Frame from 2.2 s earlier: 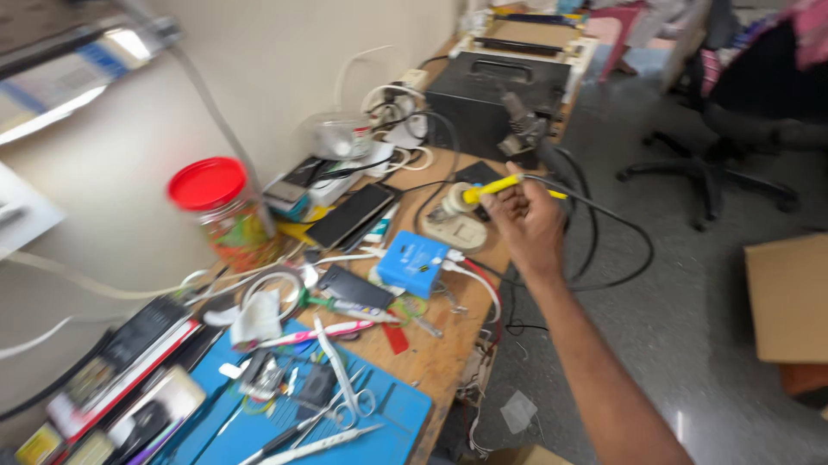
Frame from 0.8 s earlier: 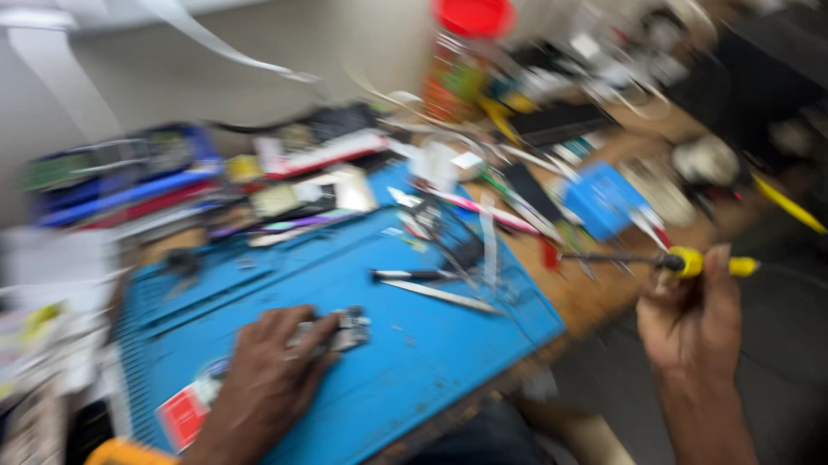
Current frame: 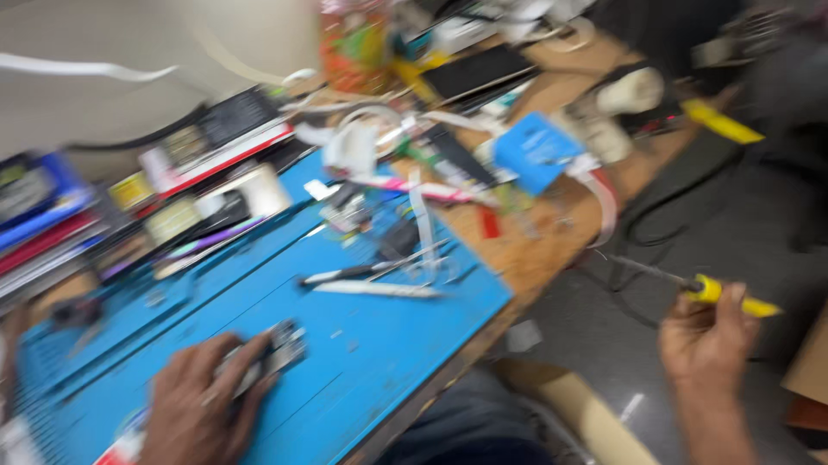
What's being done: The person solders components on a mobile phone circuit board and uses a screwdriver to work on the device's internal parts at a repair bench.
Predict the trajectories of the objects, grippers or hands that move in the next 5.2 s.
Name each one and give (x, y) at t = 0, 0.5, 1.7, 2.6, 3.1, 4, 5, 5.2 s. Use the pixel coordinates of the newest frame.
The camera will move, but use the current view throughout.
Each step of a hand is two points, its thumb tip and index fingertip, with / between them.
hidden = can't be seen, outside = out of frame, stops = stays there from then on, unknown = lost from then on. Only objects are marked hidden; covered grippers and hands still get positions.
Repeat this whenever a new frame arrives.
yellow-handled soldering iron: (706, 289) hidden (301, 306) (305, 302) (306, 301) stops
blue phone circuit board: (263, 355) (239, 389) (232, 393) stops
left hand: (275, 379)/(270, 335) (259, 410)/(249, 364) (251, 417)/(241, 371) stops

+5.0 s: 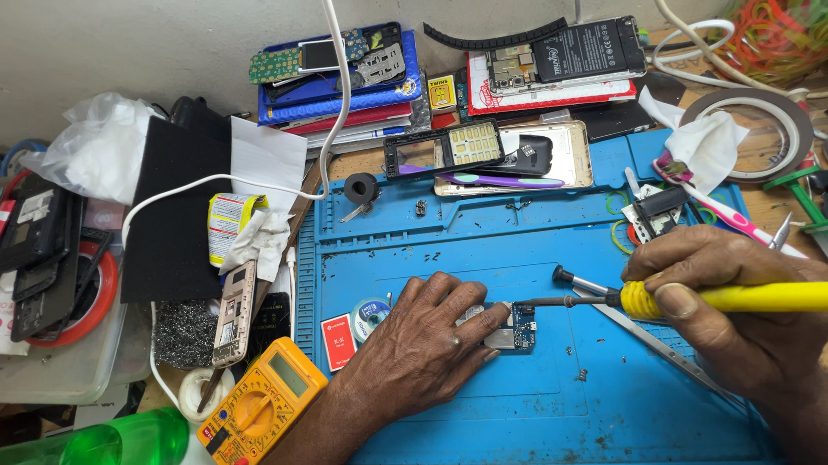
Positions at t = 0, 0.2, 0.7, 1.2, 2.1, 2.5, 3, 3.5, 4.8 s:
yellow-handled soldering iron: (643, 301) (640, 299) (637, 288) (644, 297) (644, 312) (642, 318) (649, 317) (650, 327) (644, 324)
right hand: (663, 285)/(661, 289) (661, 284)/(658, 286) (661, 276)/(655, 278) (666, 286)/(662, 284) (666, 306)/(666, 302) (661, 312)/(657, 301) (677, 313)/(669, 296) (681, 332)/(667, 309) (671, 327)/(663, 308)

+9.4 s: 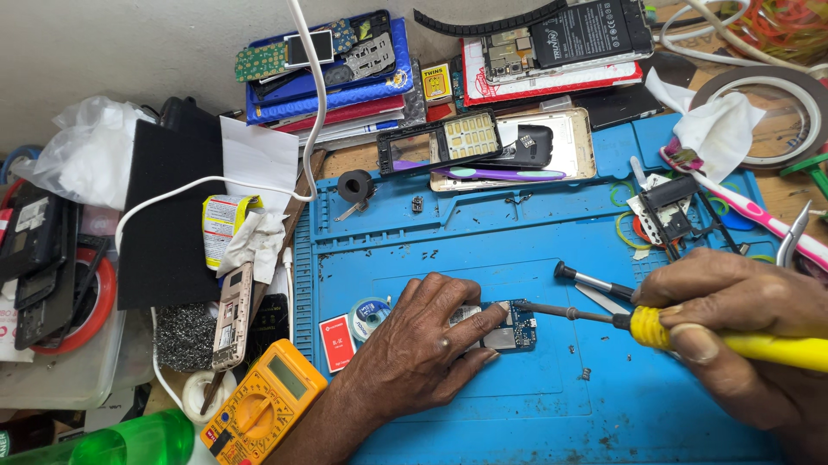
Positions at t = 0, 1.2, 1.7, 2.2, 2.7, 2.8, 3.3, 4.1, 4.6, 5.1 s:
yellow-handled soldering iron: (651, 327) (644, 323) (639, 325) (719, 316) (701, 344) (693, 356) (725, 347) (684, 297) (652, 303) (646, 307)
left hand: (493, 362)/(504, 311) (492, 362)/(505, 311) (492, 360)/(504, 312) (492, 363)/(496, 309) (492, 360)/(497, 307) (492, 359)/(496, 306) (491, 358)/(496, 298) (488, 349)/(495, 293) (488, 351)/(501, 298) (489, 353)/(501, 299)
right hand: (684, 332)/(675, 307) (670, 321)/(670, 305) (674, 327)/(668, 309) (787, 322)/(754, 301) (757, 356)/(739, 327) (743, 366)/(730, 333) (785, 361)/(766, 335) (725, 291)/(720, 286) (675, 285)/(682, 285) (664, 289)/(672, 288)

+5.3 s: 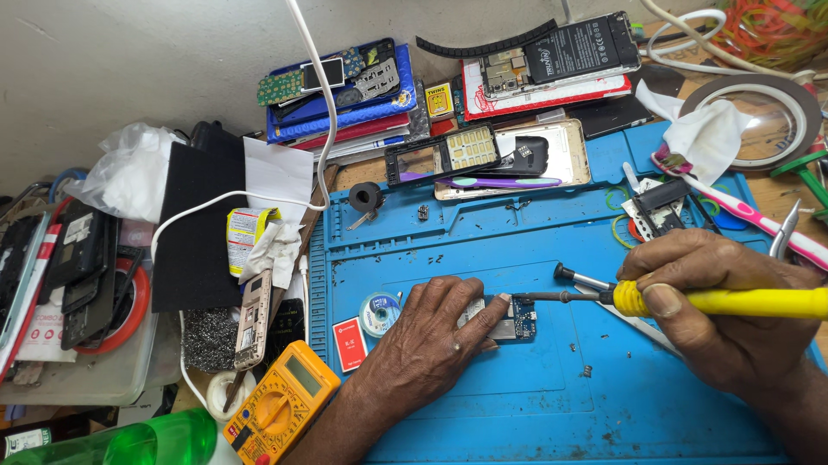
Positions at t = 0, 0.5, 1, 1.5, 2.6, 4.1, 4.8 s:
yellow-handled soldering iron: (634, 298) (625, 289) (648, 273) (627, 290) (612, 279) (808, 266) (636, 362)
blue phone circuit board: (488, 319) (487, 320) (485, 320) (489, 320) (489, 320) (493, 358) (478, 328)
left hand: (493, 352)/(504, 300) (493, 351)/(504, 302) (492, 352)/(502, 302) (493, 352)/(504, 302) (492, 348)/(505, 301) (474, 351)/(510, 335) (470, 391)/(497, 358)
right hand: (651, 279)/(658, 280) (635, 283)/(641, 279) (660, 262)/(695, 229) (627, 288)/(656, 257) (606, 278)/(632, 247) outside/(812, 253) (653, 357)/(650, 345)

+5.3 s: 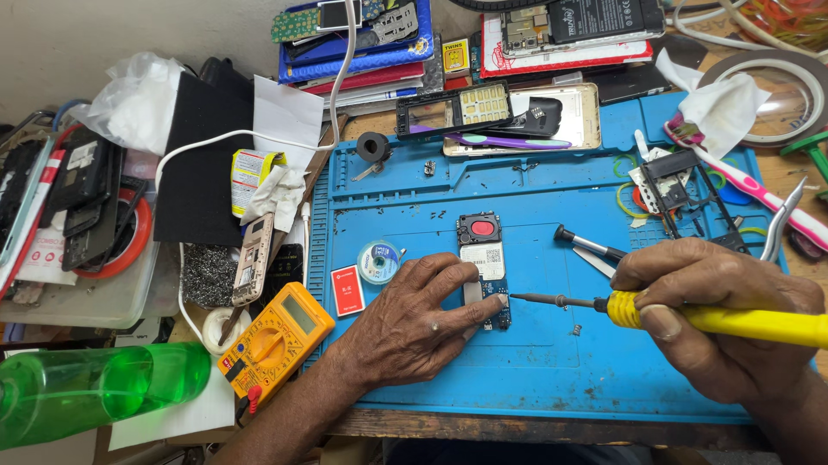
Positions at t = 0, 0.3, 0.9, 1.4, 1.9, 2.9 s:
yellow-handled soldering iron: (629, 309) (628, 309) (626, 302) (621, 316) (647, 321) (633, 315)
right hand: (650, 304)/(649, 291) (649, 304)/(649, 290) (646, 290)/(652, 284) (636, 304)/(643, 295) (672, 318)/(673, 303) (652, 304)/(658, 295)

